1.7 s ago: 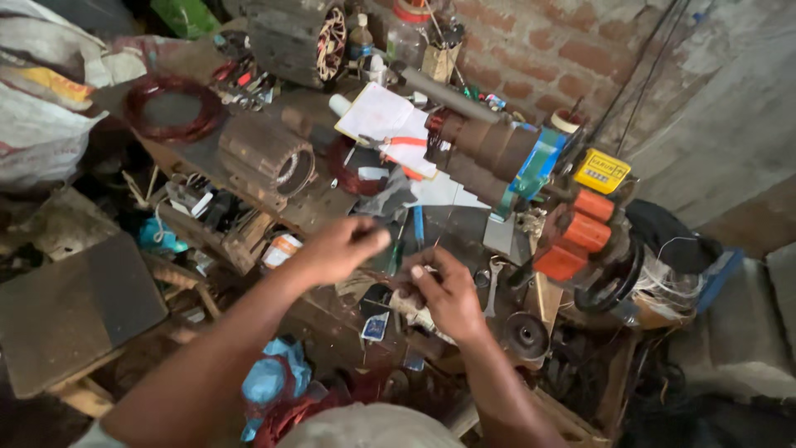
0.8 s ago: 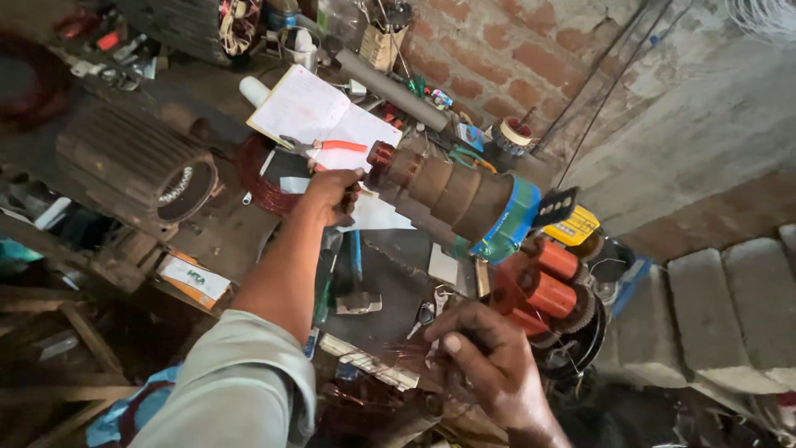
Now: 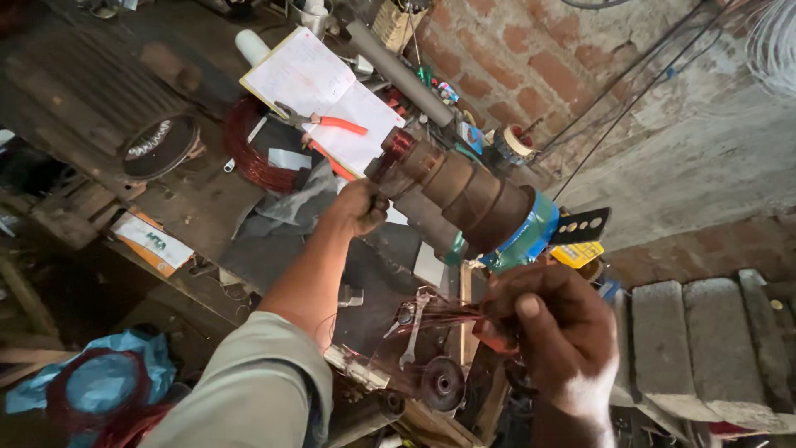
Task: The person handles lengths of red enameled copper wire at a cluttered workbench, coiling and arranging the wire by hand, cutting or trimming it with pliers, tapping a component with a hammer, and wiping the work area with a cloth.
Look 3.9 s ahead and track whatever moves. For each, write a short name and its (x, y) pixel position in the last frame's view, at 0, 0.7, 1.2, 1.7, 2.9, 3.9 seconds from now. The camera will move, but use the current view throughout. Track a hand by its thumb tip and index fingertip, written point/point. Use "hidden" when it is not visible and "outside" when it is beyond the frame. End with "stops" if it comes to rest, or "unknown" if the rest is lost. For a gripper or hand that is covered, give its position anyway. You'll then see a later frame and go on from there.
bundle of red enameled copper wire: (448, 317) (462, 311) (561, 433) (587, 337) (466, 271) (480, 286)
stepped coil winding former with blue tape: (470, 199) (470, 199) (470, 167) (470, 169) (482, 165) (482, 165)
left hand: (384, 185)/(384, 181) (389, 176)/(388, 182) (575, 227)/(578, 195) (553, 274)/(571, 232) (465, 247)/(479, 223) (484, 267)/(486, 263)
right hand: (532, 297)/(513, 292) (555, 294)/(543, 282) (584, 353)/(560, 343) (610, 207)/(594, 217) (486, 262)/(473, 255) (490, 294)/(490, 278)

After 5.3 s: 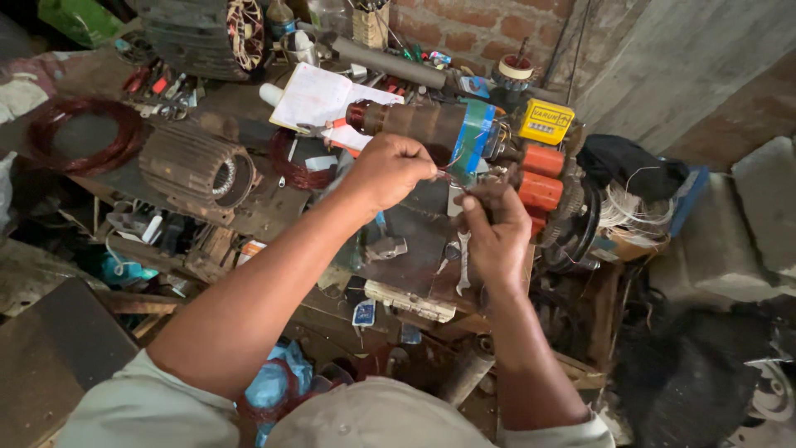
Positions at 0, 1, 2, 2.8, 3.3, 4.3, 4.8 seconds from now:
bundle of red enameled copper wire: (448, 182) (407, 178) (428, 171) (471, 195) (442, 266) (374, 277) (361, 290)
left hand: (432, 169)/(430, 178) (428, 156)/(425, 173) (427, 145)/(408, 152) (457, 208)/(450, 195) (432, 269)/(419, 267) (363, 267)/(361, 268) (340, 271)/(342, 276)
right hand: (466, 196)/(471, 192) (437, 175)/(440, 167) (434, 184)/(441, 171) (481, 176)/(474, 154) (453, 238)/(452, 226) (388, 266)/(393, 251) (374, 263)/(374, 255)

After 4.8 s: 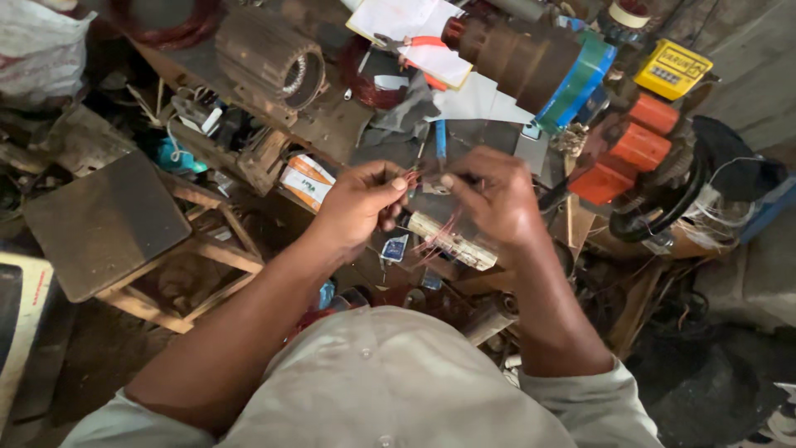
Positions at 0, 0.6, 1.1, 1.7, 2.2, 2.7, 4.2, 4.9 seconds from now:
bundle of red enameled copper wire: (423, 205) (409, 174) (424, 202) (421, 214) (418, 196) (427, 194) (431, 197) (446, 183)
left hand: (405, 182)/(406, 188) (395, 165)/(398, 168) (424, 194)/(427, 190) (417, 192)/(415, 193) (423, 199)/(421, 199) (417, 202)/(417, 205) (422, 199)/(425, 203) (410, 189)/(424, 130)
right hand: (443, 180)/(445, 171) (458, 163)/(454, 146) (449, 183)/(439, 178) (448, 194)/(440, 194) (439, 196)/(433, 188) (423, 209)/(427, 195) (435, 207)/(435, 192) (448, 202)/(440, 203)

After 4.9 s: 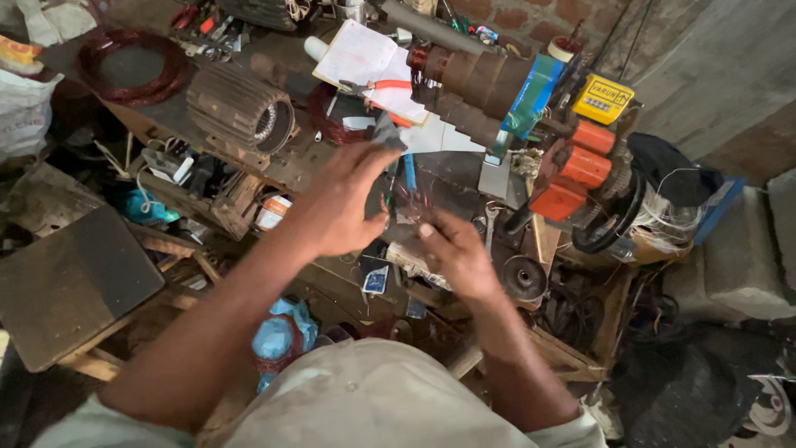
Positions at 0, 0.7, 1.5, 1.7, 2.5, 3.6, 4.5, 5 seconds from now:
bundle of red enameled copper wire: (419, 209) (431, 230) (458, 238) (461, 240) (441, 204) (456, 155) (424, 236) (406, 235)
left hand: (385, 217)/(393, 160) (411, 235)/(415, 239) (447, 224)/(443, 216) (457, 220)/(449, 214) (348, 175)/(346, 179) (332, 267)/(350, 241) (269, 320)/(277, 320) (374, 268)/(367, 223)
right hand: (423, 227)/(416, 229) (450, 232)/(455, 217) (466, 246)/(465, 234) (469, 247)/(467, 238) (482, 225)/(476, 216) (519, 191)/(513, 186) (477, 234)/(470, 225) (429, 250)/(427, 239)

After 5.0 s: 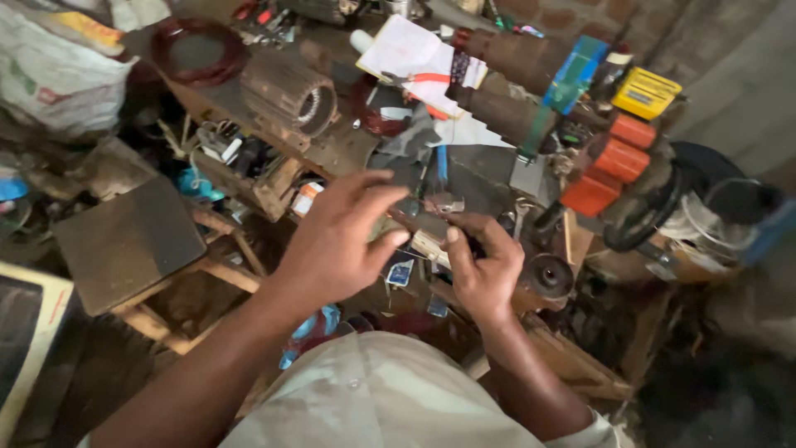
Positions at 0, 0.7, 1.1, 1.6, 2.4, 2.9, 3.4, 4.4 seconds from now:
bundle of red enameled copper wire: (433, 214) (422, 214) (400, 193) (413, 196) (408, 204) (412, 203) (408, 194) (404, 183)
left hand: (399, 236)/(396, 193) (406, 198)/(388, 187) (403, 212)/(412, 213) (414, 212)/(409, 195) (396, 216)/(395, 213) (400, 213)/(405, 209) (395, 201)/(397, 204) (382, 206)/(381, 203)
right hand: (454, 230)/(453, 220) (435, 227)/(435, 217) (393, 236)/(400, 221) (420, 203)/(416, 206) (415, 210)/(409, 209) (419, 213)/(415, 208) (431, 208)/(425, 206) (421, 215)/(415, 200)

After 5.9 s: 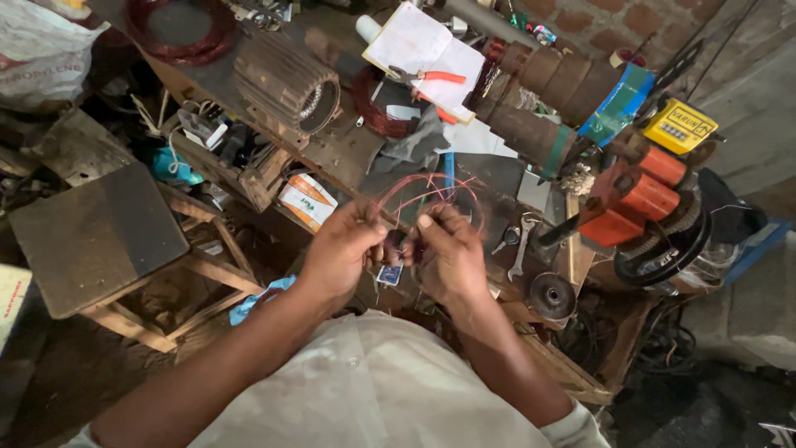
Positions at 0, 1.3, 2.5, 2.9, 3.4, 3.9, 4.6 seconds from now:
bundle of red enameled copper wire: (413, 199) (409, 270) (432, 276) (422, 251) (416, 249) (431, 247) (419, 159)
left hand: (386, 225)/(385, 226) (408, 313)/(416, 293) (435, 264)/(442, 236) (409, 256)/(415, 249) (399, 263)/(420, 236) (418, 255)/(426, 254) (358, 164)/(376, 181)
right hand: (422, 218)/(420, 218) (412, 247)/(407, 238) (448, 297)/(431, 302) (438, 272)/(433, 252) (449, 252)/(445, 247) (458, 264)/(452, 248) (497, 198)/(490, 195)

